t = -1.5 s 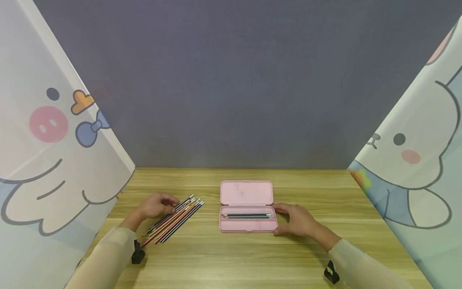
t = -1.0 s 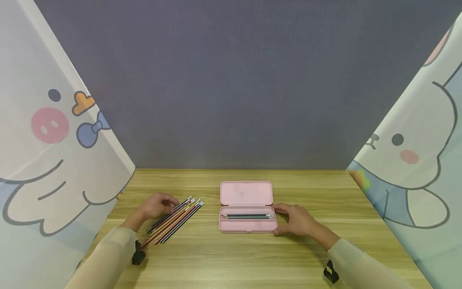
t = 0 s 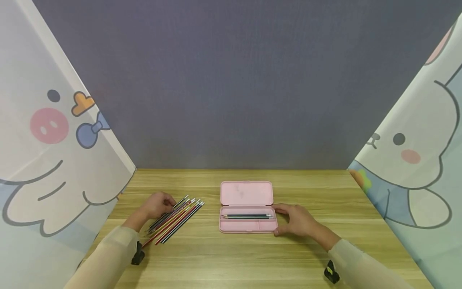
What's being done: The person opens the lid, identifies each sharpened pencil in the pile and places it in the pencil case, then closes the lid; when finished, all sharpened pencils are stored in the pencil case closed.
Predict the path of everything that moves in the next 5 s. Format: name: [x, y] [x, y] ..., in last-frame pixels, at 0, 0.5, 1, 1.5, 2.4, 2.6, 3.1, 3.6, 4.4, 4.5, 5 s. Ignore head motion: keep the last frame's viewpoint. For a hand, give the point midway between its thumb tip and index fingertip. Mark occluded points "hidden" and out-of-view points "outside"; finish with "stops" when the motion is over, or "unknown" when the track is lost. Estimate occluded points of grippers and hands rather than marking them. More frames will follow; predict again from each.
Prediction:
black pencil: [168, 213] [174, 203] [211, 201] [242, 207] [248, 213] stops
left hand: [169, 213] [176, 204] [214, 203] [245, 210] [252, 220] [251, 220] [243, 212] [194, 205] [168, 212] stops

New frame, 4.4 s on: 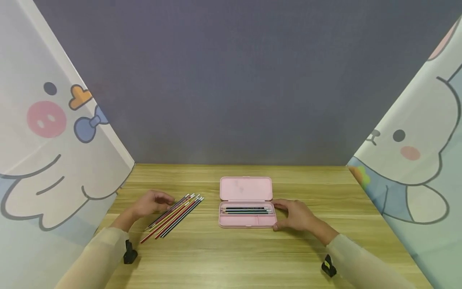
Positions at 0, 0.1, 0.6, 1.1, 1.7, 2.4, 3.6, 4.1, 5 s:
blue pencil: [168, 211] [168, 211] [168, 211] [169, 209] [168, 204] [212, 200] [248, 209] stops
left hand: [167, 208] [167, 208] [168, 210] [168, 210] [168, 207] [213, 203] [249, 214] [249, 214] [216, 198]

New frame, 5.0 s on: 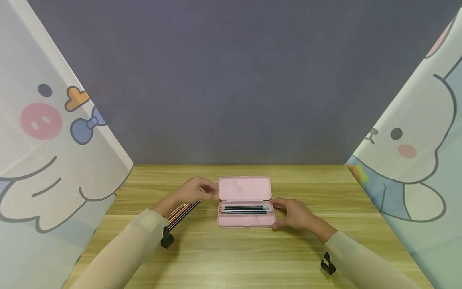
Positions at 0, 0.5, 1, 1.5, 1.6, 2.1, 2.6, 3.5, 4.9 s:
red pencil: [171, 211] [171, 211] [171, 211] [171, 211] [171, 210] [171, 208] [173, 199] [234, 201] [244, 208]
left hand: [214, 198] [178, 200] [171, 209] [170, 210] [170, 210] [168, 211] [170, 204] [229, 205] [240, 208]

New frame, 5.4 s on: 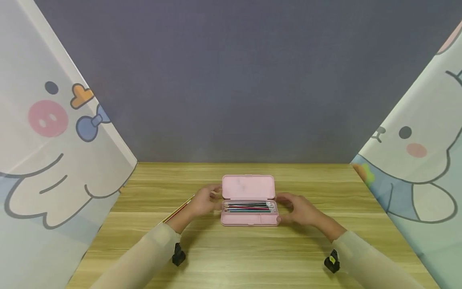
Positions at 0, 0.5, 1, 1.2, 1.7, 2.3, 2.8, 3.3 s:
pink pencil case: [249, 201] [249, 201] [249, 201] [250, 201] [250, 205] [251, 212] stops
left hand: [222, 198] [218, 206] [221, 206] [221, 206] [221, 209] [223, 211] stops

